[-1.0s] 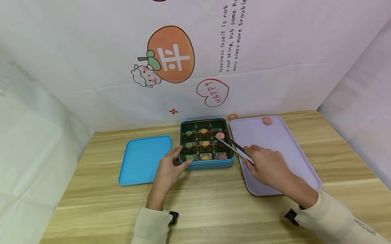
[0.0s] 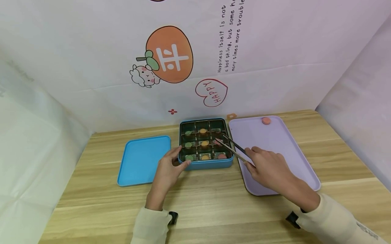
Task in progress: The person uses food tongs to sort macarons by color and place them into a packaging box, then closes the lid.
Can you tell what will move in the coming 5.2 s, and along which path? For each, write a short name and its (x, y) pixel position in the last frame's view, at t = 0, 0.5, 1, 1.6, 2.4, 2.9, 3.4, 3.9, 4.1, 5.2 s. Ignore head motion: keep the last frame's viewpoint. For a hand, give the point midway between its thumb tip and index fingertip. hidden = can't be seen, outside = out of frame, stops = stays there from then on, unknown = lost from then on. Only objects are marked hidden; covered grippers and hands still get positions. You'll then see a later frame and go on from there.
metal food tongs: (239, 152) (241, 149) (255, 138) (272, 133) (276, 131) (276, 131) (275, 131) (275, 132) (272, 133) (245, 138)
pink macaron: (266, 121) (266, 121) (266, 121) (266, 121) (266, 121) (267, 120) (266, 120) (263, 119) (259, 118) (228, 123)
right hand: (249, 158) (251, 155) (266, 147) (281, 143) (284, 141) (284, 142) (284, 142) (283, 143) (280, 142) (253, 144)

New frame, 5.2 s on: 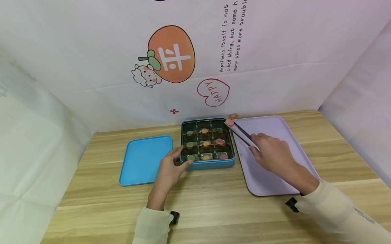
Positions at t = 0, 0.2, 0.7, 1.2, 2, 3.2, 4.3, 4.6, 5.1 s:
metal food tongs: (247, 138) (241, 140) (235, 138) (236, 138) (243, 137) (314, 137) (320, 140) stops
pink macaron: (230, 123) (224, 125) (220, 125) (221, 130) stops
right hand: (255, 145) (250, 146) (245, 144) (246, 143) (253, 144) (321, 149) (329, 149) (328, 148) (325, 143)

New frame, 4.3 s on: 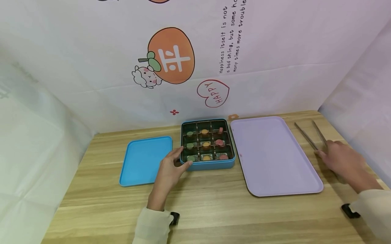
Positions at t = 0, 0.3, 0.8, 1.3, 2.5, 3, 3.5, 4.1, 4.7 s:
metal food tongs: (320, 141) (320, 141) (320, 142) (324, 153) stops
left hand: (191, 153) (191, 154) (191, 153) (191, 153) (150, 182) (137, 182) (137, 179) (138, 183) (133, 185)
right hand: (329, 149) (328, 149) (325, 144) (285, 144) (187, 183) (169, 176) (164, 171) stops

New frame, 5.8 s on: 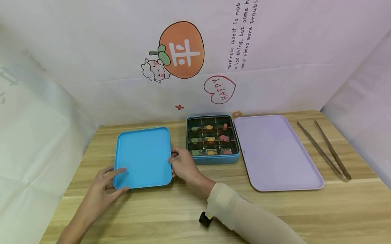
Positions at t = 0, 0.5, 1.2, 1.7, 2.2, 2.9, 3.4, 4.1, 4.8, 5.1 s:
blue square box lid: (143, 158) (148, 160) (160, 155) (164, 142) (200, 141) (210, 132) (212, 132) (213, 135) stops
left hand: (131, 178) (123, 166) (131, 163) (138, 154) (169, 145) (188, 144) (195, 148) (197, 150) (201, 147) (207, 138)
right hand: (172, 155) (178, 154) (195, 148) (207, 140) (235, 134) (237, 139) (236, 141) (236, 144) (235, 140) (225, 136)

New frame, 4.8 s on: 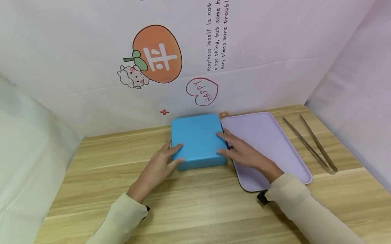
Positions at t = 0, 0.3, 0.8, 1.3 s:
left hand: (187, 152) (193, 142) (199, 128) (199, 128)
right hand: (221, 141) (211, 138) (201, 127) unknown

